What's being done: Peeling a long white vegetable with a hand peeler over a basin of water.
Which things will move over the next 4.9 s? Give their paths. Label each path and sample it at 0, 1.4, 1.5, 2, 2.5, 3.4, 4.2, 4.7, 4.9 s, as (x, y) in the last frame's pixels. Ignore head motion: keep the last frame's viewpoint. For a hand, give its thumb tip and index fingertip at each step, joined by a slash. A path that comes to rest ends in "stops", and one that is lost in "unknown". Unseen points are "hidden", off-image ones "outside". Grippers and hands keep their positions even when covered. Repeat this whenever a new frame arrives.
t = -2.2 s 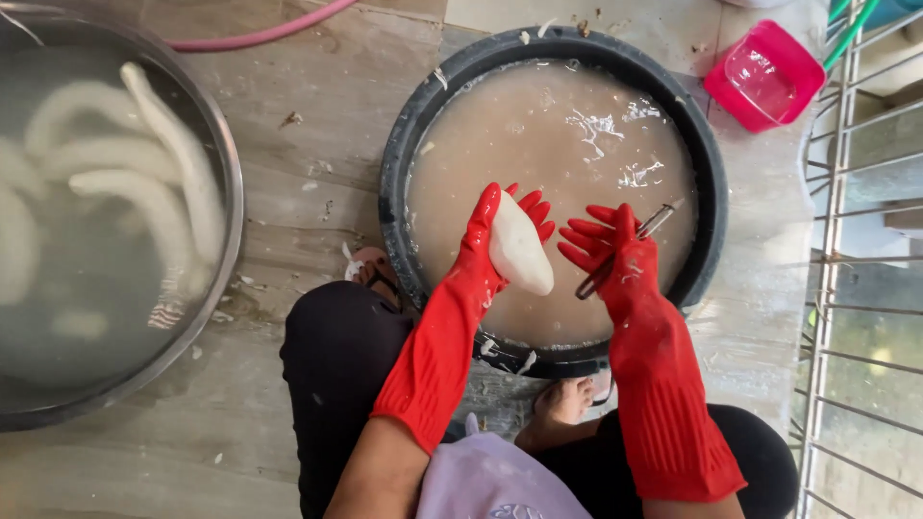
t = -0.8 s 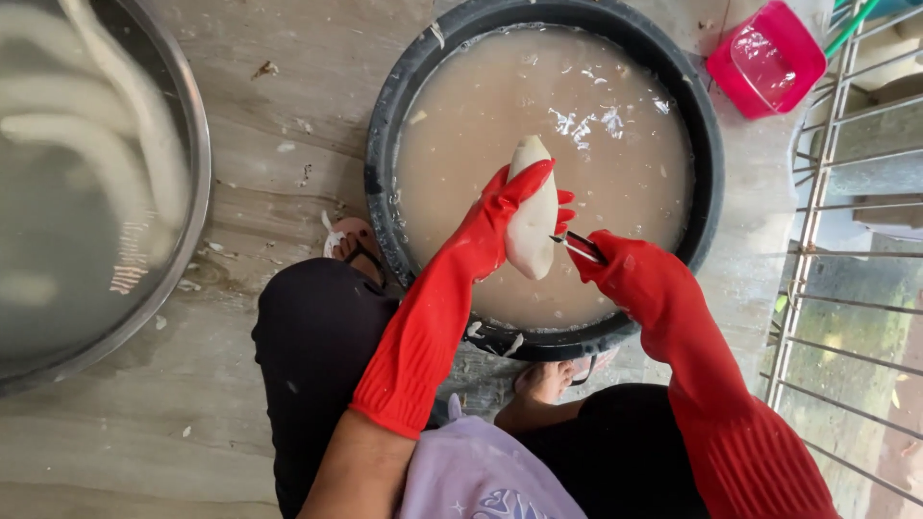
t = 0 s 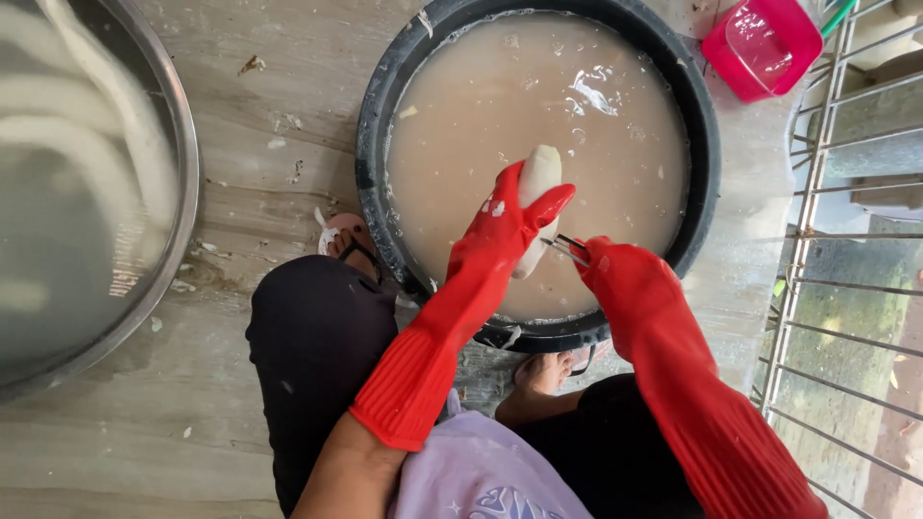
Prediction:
short peeled white vegetable: (537, 206) (125, 218) (138, 215) (117, 258) (128, 255) stops
tapered white vegetable with a brown end: hidden hidden hidden hidden hidden hidden hidden (541, 216) (508, 230)
metal hand peeler: (571, 249) (616, 251) (616, 247) (614, 230) (585, 199) (662, 180) (672, 173) (677, 181) (669, 185)
left hand: (571, 194)/(527, 168) (123, 202)/(122, 223) (141, 213)/(130, 229) (137, 237)/(145, 244) (257, 73)/(285, 47) (459, 194)/(461, 147) (476, 245)/(484, 222) (542, 201)/(533, 202) (496, 192)/(488, 186)
right hand: (568, 269)/(558, 278) (602, 252)/(594, 249) (601, 253)/(594, 252) (609, 247)/(599, 238) (576, 238)/(573, 220) (649, 196)/(634, 192) (654, 186)/(643, 183) (664, 193)/(650, 189) (657, 203)/(643, 194)

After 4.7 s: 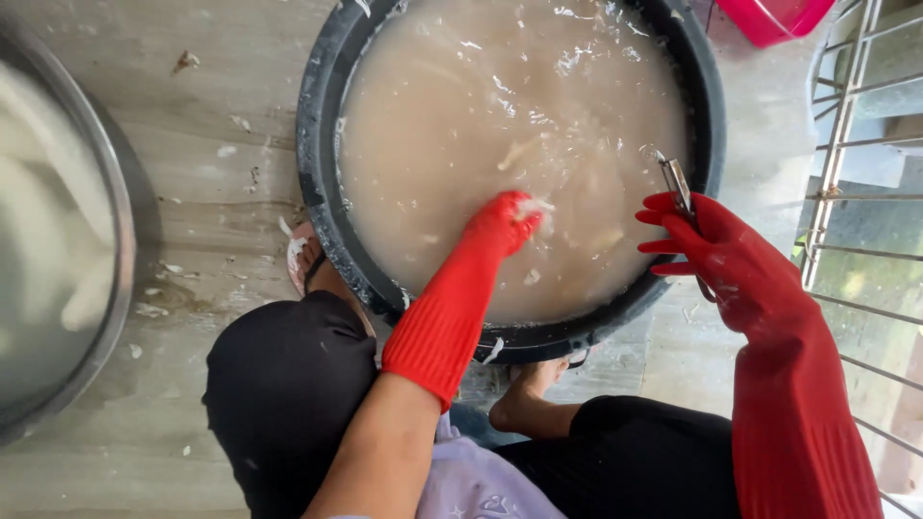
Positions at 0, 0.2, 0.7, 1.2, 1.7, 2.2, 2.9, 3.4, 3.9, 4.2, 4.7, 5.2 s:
tapered white vegetable with a brown end: (531, 213) (494, 234) (524, 236) (490, 232) (461, 251) (478, 275) (493, 318) (485, 290) (497, 309) (481, 283) (492, 292) (493, 276)
metal hand peeler: (679, 195) (670, 198) (582, 216) (547, 220) (512, 248) (508, 311) (530, 297) (493, 330) (556, 279) (528, 318) (514, 294) (507, 306)
left hand: (530, 199)/(521, 197) (476, 194)/(468, 185) (513, 167)/(508, 164) (479, 200)/(451, 189) (466, 217)/(482, 230) (474, 218)/(508, 236) (499, 270)/(520, 290) (496, 256)/(494, 266) (510, 275)/(524, 271) (472, 248)/(503, 248) (498, 269)/(518, 272) (501, 259)/(526, 254)
right hand: (663, 212)/(648, 200) (655, 222)/(639, 205) (567, 229)/(542, 211) (513, 252)/(505, 244) (496, 259)/(497, 246) (493, 335)/(502, 350) (525, 331)/(504, 314) (499, 368)/(499, 363) (529, 299)/(535, 299) (505, 340)/(508, 351) (507, 331)/(507, 331) (512, 343)/(510, 347)

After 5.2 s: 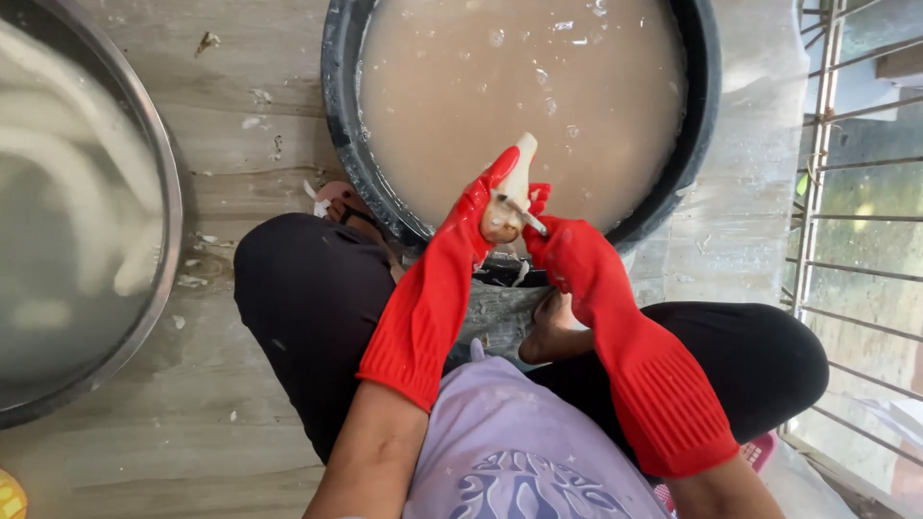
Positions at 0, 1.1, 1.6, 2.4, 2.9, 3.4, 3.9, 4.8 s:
tapered white vegetable with a brown end: (511, 192) (533, 215) (529, 210) (515, 243) (495, 169) (487, 106) (523, 144) (526, 150)
metal hand peeler: (526, 216) (586, 159) (566, 177) (582, 186) (596, 127) (503, 151) (561, 128) (551, 138)
left hand: (517, 170)/(539, 170) (535, 194)/(559, 209) (527, 187)/(553, 200) (498, 205)/(524, 214) (466, 154)/(491, 164) (489, 77)/(484, 80) (506, 99)/(506, 108) (509, 113)/(524, 140)
right hand: (534, 250)/(533, 255) (574, 213)/(556, 220) (570, 207)/(558, 219) (555, 190)/(529, 187) (562, 143)/(556, 167) (516, 186)/(506, 205) (555, 170)/(546, 184) (554, 188)/(544, 193)

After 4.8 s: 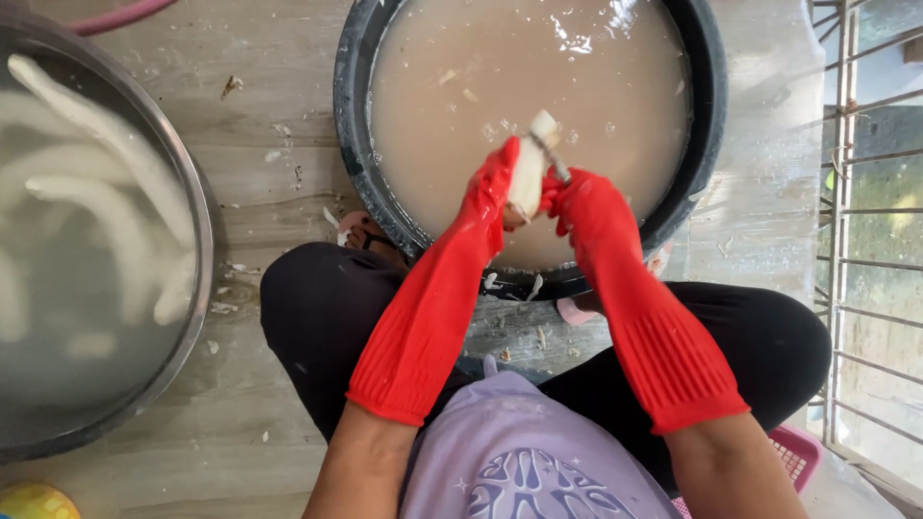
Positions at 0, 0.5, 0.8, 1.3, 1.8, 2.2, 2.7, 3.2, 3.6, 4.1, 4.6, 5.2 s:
tapered white vegetable with a brown end: (529, 172) (511, 153) (513, 156) (518, 152) (518, 159) (531, 175) (535, 182) (511, 153) (537, 173) (538, 173) (537, 168) (542, 181)
metal hand peeler: (552, 159) (520, 193) (542, 175) (530, 183) (537, 189) (573, 150) (567, 153) (537, 188) (560, 159) (569, 155) (546, 184) (579, 161)
left hand: (510, 139)/(528, 161) (497, 143)/(491, 138) (493, 161)/(502, 163) (503, 129)/(512, 145) (497, 142)/(532, 160) (516, 153)/(550, 181) (517, 149)/(537, 160) (479, 134)/(531, 144) (529, 147)/(537, 156) (525, 153)/(557, 163) (540, 165)/(553, 170) (526, 156)/(558, 177)
right hand: (558, 206)/(549, 212) (542, 230)/(532, 240) (557, 223)/(545, 231) (556, 229)/(544, 233) (557, 215)/(552, 233) (576, 192)/(567, 205) (584, 208)/(577, 202) (546, 215)/(537, 230) (554, 202)/(548, 219) (573, 187)/(571, 206) (558, 232)/(556, 246) (576, 215)/(573, 228)

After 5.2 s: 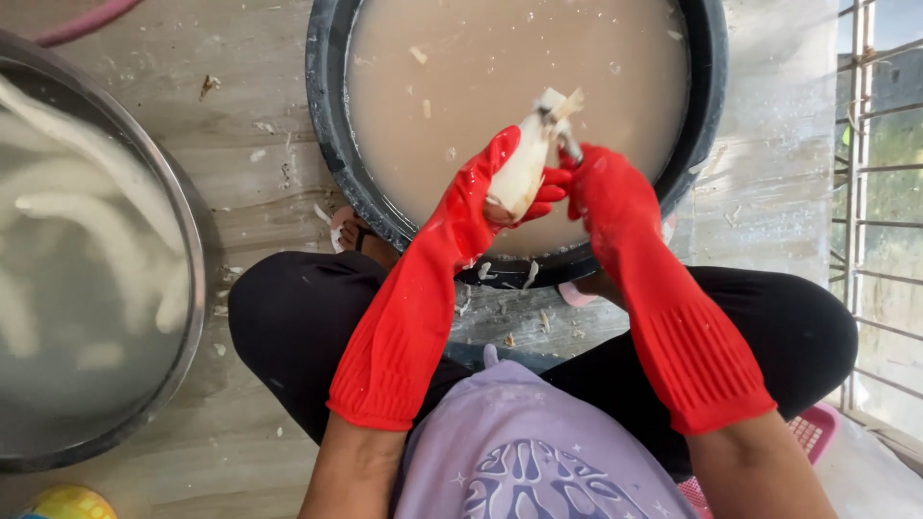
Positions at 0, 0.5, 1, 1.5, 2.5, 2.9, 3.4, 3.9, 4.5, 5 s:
tapered white vegetable with a brown end: (525, 160) (531, 159) (522, 150) (524, 152) (494, 130) (528, 146) (526, 146) (535, 146) (495, 138) (491, 104)
metal hand peeler: (564, 136) (549, 146) (549, 145) (545, 149) (515, 171) (561, 133) (551, 137) (560, 135) (576, 153) (556, 252)
left hand: (504, 135)/(542, 154) (506, 151)/(542, 169) (506, 136)/(536, 156) (516, 143)/(541, 154) (491, 116)/(534, 129) (517, 127)/(543, 140) (533, 130)/(545, 142) (516, 126)/(554, 128) (474, 115)/(510, 128) (468, 86)/(514, 77)
right hand: (564, 194)/(561, 207) (563, 179)/(552, 197) (559, 170)/(552, 198) (561, 172)/(560, 201) (516, 209)/(514, 229) (560, 187)/(545, 185) (556, 190)/(547, 198) (573, 204)/(566, 195) (562, 174)/(561, 181) (572, 265)/(564, 296)

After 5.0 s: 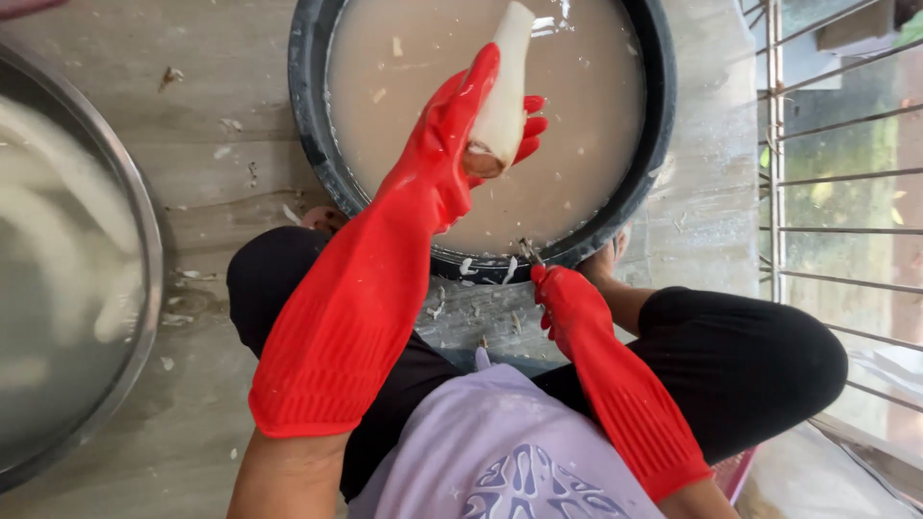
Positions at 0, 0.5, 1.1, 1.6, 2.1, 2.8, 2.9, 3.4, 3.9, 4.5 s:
tapered white vegetable with a brown end: (500, 95) (490, 111) (470, 114) (473, 130) (490, 156) (518, 182) (526, 178) (492, 101) (486, 136) (503, 152)
metal hand peeler: (532, 257) (553, 250) (497, 152) (512, 144) (563, 111) (583, 74) (592, 70) (525, 143) (522, 125) (558, 109)
left hand: (490, 70)/(516, 76) (470, 89)/(505, 86) (443, 83)/(479, 105) (456, 103)/(483, 119) (476, 130)/(518, 154) (505, 149)/(531, 160) (508, 158)/(531, 158) (474, 86)/(494, 102) (476, 104)/(488, 112) (493, 120)/(523, 151)
right hand: (548, 269)/(540, 300) (565, 297)/(583, 263) (530, 204)/(515, 207) (534, 165)/(524, 208) (568, 168)/(560, 197) (587, 101)/(541, 106) (590, 96)/(543, 101) (544, 193)/(533, 207) (529, 161)/(520, 199) (556, 172)/(552, 206)

